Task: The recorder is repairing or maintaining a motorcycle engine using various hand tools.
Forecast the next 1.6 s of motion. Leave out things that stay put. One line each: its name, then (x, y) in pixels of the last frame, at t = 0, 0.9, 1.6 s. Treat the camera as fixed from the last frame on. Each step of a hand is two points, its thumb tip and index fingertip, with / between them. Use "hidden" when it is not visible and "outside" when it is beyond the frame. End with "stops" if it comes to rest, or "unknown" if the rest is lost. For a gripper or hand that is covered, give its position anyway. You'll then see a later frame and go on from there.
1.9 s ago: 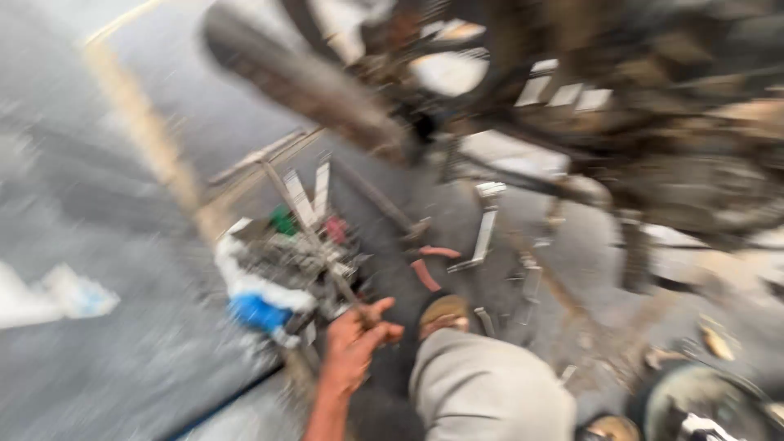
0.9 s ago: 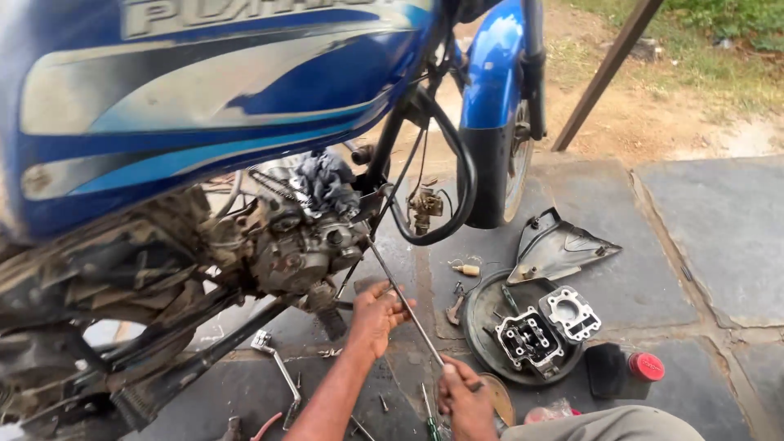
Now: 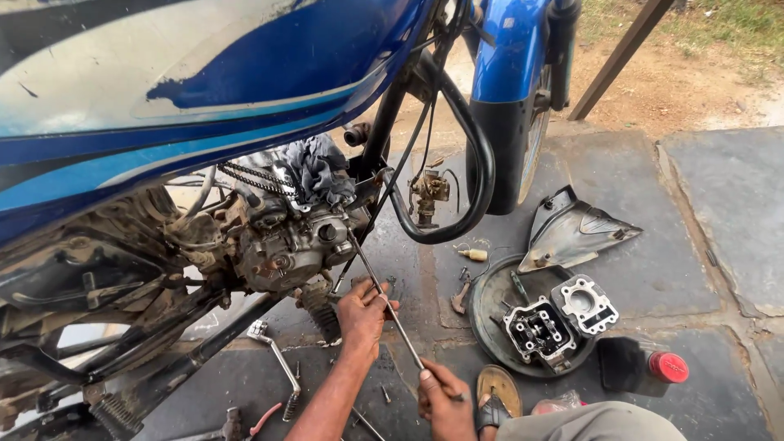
left hand: (384, 296)/(378, 280) (404, 332)/(425, 335) (418, 353)/(453, 371)
right hand: (423, 374)/(415, 363) (430, 365)/(431, 342) (433, 406)/(426, 368)

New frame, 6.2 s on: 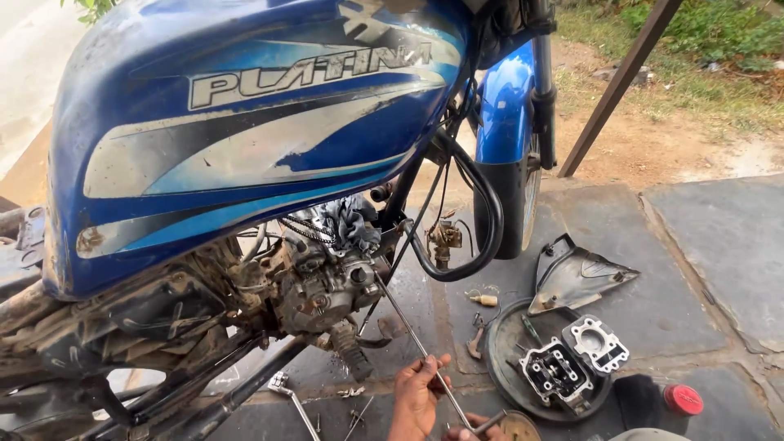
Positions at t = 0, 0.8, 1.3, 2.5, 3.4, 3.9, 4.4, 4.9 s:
left hand: (431, 357)/(438, 362) (451, 373)/(450, 383) (444, 378)/(453, 370) (452, 380)/(451, 375) (454, 375)/(452, 371) (454, 372)/(453, 370) (447, 366)/(447, 364) (445, 364)/(443, 360)
right hand: (463, 430)/(467, 413) (471, 436)/(463, 415) (422, 345)/(412, 345) (409, 337)/(403, 337) (401, 339)/(417, 329) (404, 339)/(416, 335) (408, 330)/(404, 334) (410, 321)/(402, 326)

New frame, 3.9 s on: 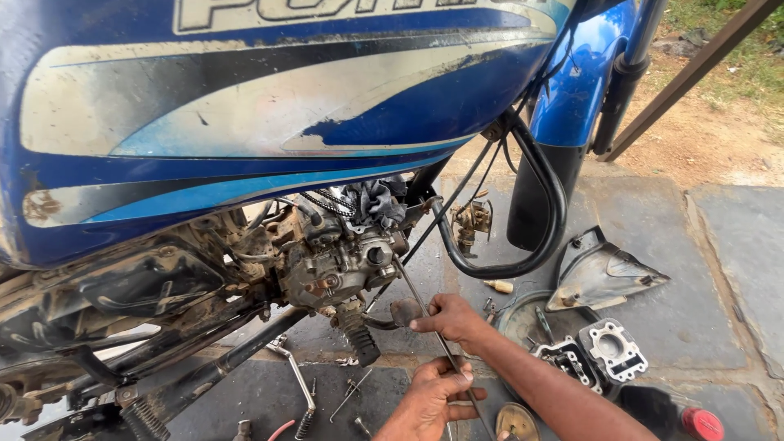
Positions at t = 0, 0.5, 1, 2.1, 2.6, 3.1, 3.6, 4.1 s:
long T-handle socket wrench: (443, 345) (441, 348) (450, 347) (437, 335) (436, 337) (410, 363) (382, 415) outside
left hand: (468, 373)/(466, 368) (462, 366)/(460, 361) (460, 364)/(457, 357) (456, 356)/(453, 351) (453, 352)/(453, 348) (425, 358)/(440, 371) (416, 413)/(431, 425) outside
right hand: (415, 325)/(428, 321) (422, 317)/(416, 320) (426, 309)/(416, 312) (412, 308)/(415, 308) (400, 311)/(413, 312) (403, 259)/(402, 258) (391, 255)/(390, 258) (384, 411)/(390, 408)

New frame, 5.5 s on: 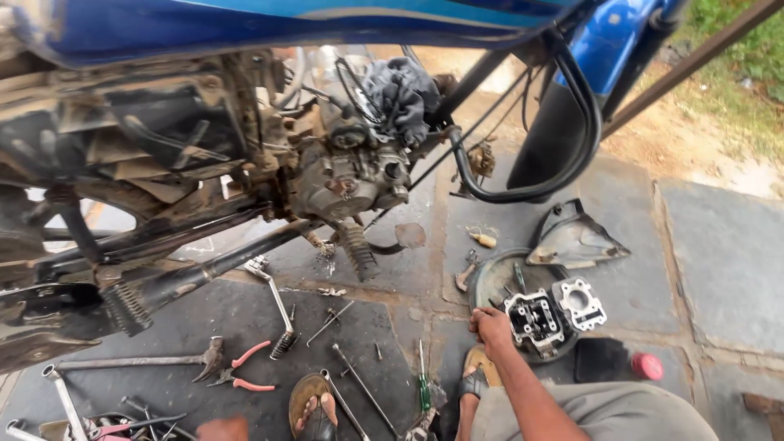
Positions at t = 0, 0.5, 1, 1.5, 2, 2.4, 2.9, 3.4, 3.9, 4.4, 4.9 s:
right hand: (472, 310)/(470, 309) (487, 338)/(487, 337) (451, 345)/(444, 340) (551, 295)/(553, 291) (541, 263)/(540, 251) (585, 267)/(586, 260) (483, 323)/(469, 313) unknown

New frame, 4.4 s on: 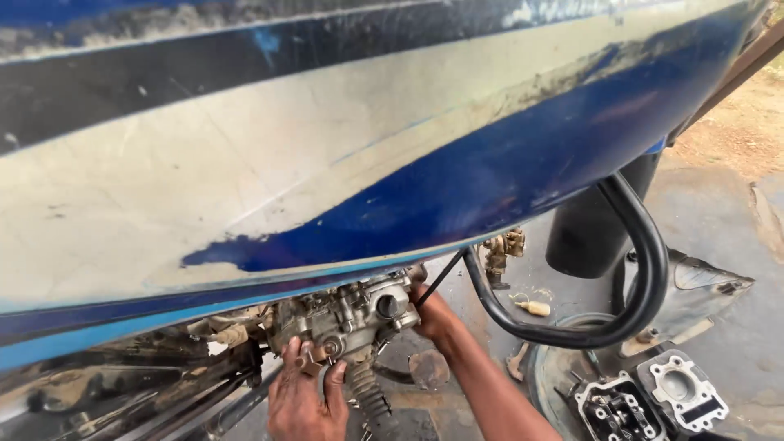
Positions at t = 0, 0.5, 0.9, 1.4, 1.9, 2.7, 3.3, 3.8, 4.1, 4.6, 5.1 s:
triangular motorcycle side panel: (686, 300) (686, 300) (686, 300) (670, 282) (622, 325) (396, 343) (400, 349) (402, 360) (390, 378) (382, 389) (385, 389)
left hand: (337, 362)/(309, 346) (333, 363)/(308, 347) (327, 373)/(307, 353) (324, 349)/(304, 336) (332, 358)/(307, 346) (322, 356)/(295, 339) (324, 358)/(297, 345) (309, 371)/(293, 341) (313, 382)/(293, 342) (301, 387)/(296, 344) (299, 395)/(294, 358)
right hand: (401, 289)/(391, 292) (402, 300)/(386, 308) (493, 313)/(490, 317) (677, 309)/(716, 331) (612, 363)/(612, 367) (399, 344)/(415, 332) (404, 356)/(406, 356) (417, 366)/(421, 367) (414, 369)/(417, 358) (410, 373)/(411, 362) (410, 373)/(407, 356)

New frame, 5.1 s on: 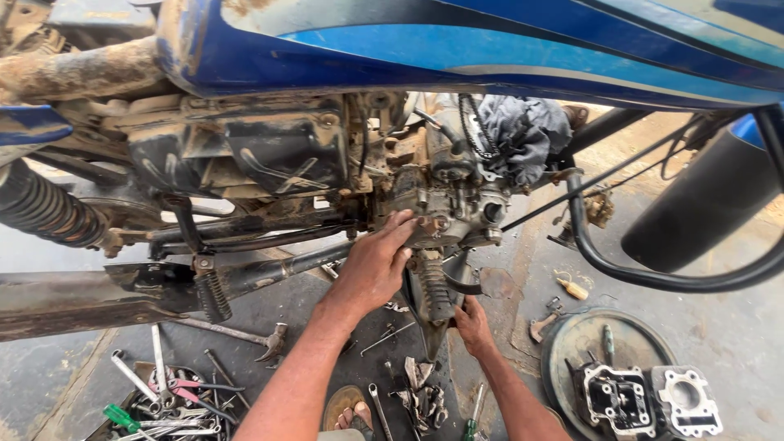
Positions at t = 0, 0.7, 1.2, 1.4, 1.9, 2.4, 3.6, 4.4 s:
triangular motorcycle side panel: (439, 300) (430, 288) (418, 287) (415, 290) (414, 290) (411, 284) (421, 284) (426, 278)
left hand: (407, 255)/(415, 224) (429, 315)/(428, 311) (424, 317)/(419, 318) (428, 315)/(419, 319) (427, 318)/(424, 315) (428, 316)/(422, 314) (436, 305)/(433, 308) (437, 296)/(435, 296)
right hand: (452, 304)/(452, 290) (449, 304)/(450, 298) (515, 276)/(521, 265) (459, 262)/(485, 238) (415, 223)/(433, 213) (422, 230)/(436, 218) (531, 309)/(532, 300) (523, 360)/(524, 355)

